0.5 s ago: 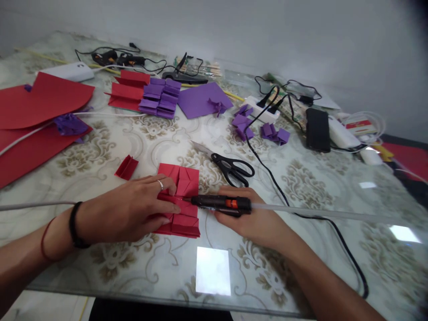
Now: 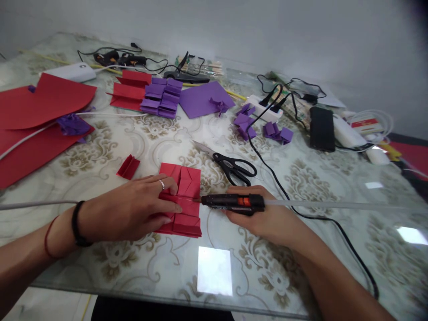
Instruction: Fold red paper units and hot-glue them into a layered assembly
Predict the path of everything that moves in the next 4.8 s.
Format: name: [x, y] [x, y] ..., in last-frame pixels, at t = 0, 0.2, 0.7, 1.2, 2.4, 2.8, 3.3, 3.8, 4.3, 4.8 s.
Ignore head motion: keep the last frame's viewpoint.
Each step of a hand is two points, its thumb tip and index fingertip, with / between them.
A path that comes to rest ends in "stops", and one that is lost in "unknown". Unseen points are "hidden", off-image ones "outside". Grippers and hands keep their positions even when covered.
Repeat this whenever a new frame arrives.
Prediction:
black hot glue gun: [235, 202] [239, 201] [243, 203] [242, 204] [233, 214] [226, 214] [223, 213] [222, 211] [223, 205] [235, 209]
left hand: [166, 214]/[175, 219] [166, 214]/[176, 219] [171, 220]/[180, 217] [171, 223]/[180, 217] [171, 215]/[179, 207] [172, 214]/[179, 203] stops
right hand: [224, 211]/[231, 214] [226, 210]/[231, 212] [229, 213]/[237, 215] [226, 214]/[239, 217] [222, 219]/[241, 224] [218, 220]/[232, 225] [211, 218]/[227, 223] [213, 215]/[222, 222] [212, 211]/[217, 215] [224, 213]/[237, 221]

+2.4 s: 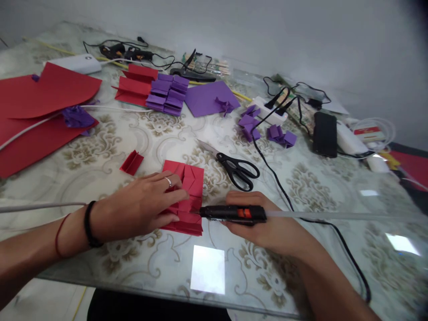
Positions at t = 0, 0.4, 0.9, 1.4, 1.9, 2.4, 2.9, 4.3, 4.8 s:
black hot glue gun: [236, 214] [228, 214] [225, 212] [224, 210] [225, 205] [238, 209] [243, 209] [242, 209] [246, 210]
right hand: [224, 219]/[243, 224] [220, 219]/[234, 225] [213, 217]/[229, 223] [215, 214]/[225, 221] [214, 210]/[219, 214] [227, 213]/[240, 221] [226, 213]/[242, 221] [228, 210]/[245, 220] [230, 212]/[243, 222]

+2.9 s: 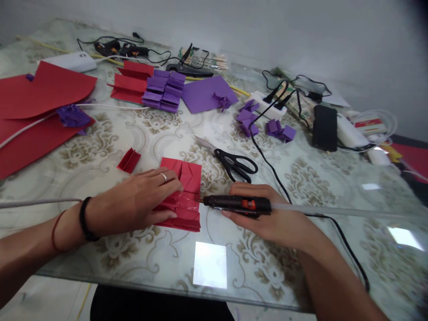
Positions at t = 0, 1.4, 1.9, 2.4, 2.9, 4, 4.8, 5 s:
small red folded paper unit: [129, 160] [129, 160] [129, 160] [129, 160] [129, 160] [185, 183] [194, 204] [192, 203]
black hot glue gun: [239, 204] [239, 204] [242, 205] [259, 190] [295, 160] [305, 172] stops
left hand: [171, 207]/[177, 197] [171, 207]/[177, 198] [170, 207]/[177, 199] [171, 208]/[183, 192] [145, 151]/[130, 133] [175, 187]/[176, 186] [177, 214]/[188, 184] [177, 213]/[187, 184]
right hand: [223, 209]/[238, 216] [225, 206]/[242, 215] [227, 208]/[240, 217] [235, 200]/[238, 192] [282, 170]/[290, 171] [174, 195]/[175, 192] [207, 198]/[203, 202] [203, 199]/[201, 203]

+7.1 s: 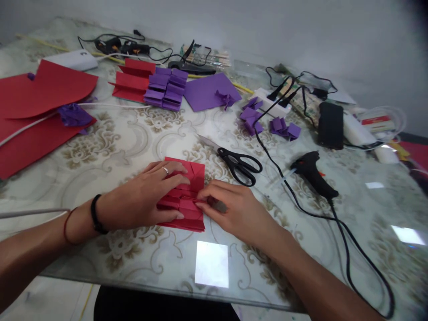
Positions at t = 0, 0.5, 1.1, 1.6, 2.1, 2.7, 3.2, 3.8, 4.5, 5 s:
left hand: [178, 210]/[189, 184] [176, 205]/[183, 195] [174, 203]/[181, 197] [176, 203]/[183, 197] [177, 202]/[184, 198] [178, 203]/[182, 196] [177, 202]/[176, 199] [177, 203]/[176, 201] [180, 203]/[187, 191] [174, 198]/[179, 202]

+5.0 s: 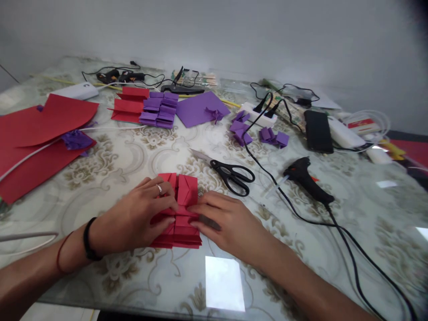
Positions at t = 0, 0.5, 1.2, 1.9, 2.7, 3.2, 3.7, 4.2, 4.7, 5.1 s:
small red folded paper unit: [187, 218] [187, 220] [199, 216] [192, 214] hidden hidden [188, 216] stops
left hand: [170, 214]/[175, 217] [166, 206]/[166, 215] [156, 202]/[155, 211] [178, 228]/[188, 229] [171, 227]/[187, 235] [178, 221]/[184, 229] [175, 231]/[191, 235] [176, 225]/[182, 233] [168, 195]/[172, 203] [161, 181]/[155, 191]
right hand: [191, 222]/[188, 214] [194, 216]/[194, 223] [211, 216]/[213, 224] [203, 211]/[201, 216] [193, 215]/[193, 219] [193, 216]/[193, 219] [194, 212]/[195, 216] [193, 212]/[192, 216] [195, 211]/[195, 215] [196, 208]/[197, 214]

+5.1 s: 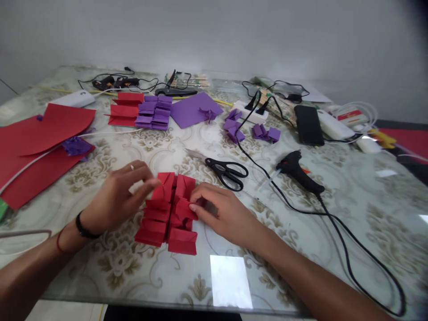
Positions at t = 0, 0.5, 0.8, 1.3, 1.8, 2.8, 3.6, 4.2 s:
red folded paper assembly: [170, 213] [175, 212] [174, 211] [173, 212] [172, 214] [168, 217] [170, 229] [171, 213]
small red folded paper unit: [185, 210] [187, 207] [187, 207] [185, 207] [185, 208] [180, 219] [184, 232] hidden
left hand: [157, 180]/[153, 190] [177, 207]/[178, 212] [178, 208]/[177, 215] [179, 211]/[180, 215] [176, 216]/[182, 219] [182, 224]/[172, 215] [167, 202]/[164, 178] [162, 186]/[156, 168]
right hand: [192, 204]/[193, 210] [192, 204]/[191, 207] [190, 212]/[192, 211] [188, 212]/[193, 217] [190, 211]/[197, 220] [189, 221]/[190, 224] [184, 219]/[198, 215] [182, 221]/[185, 221]

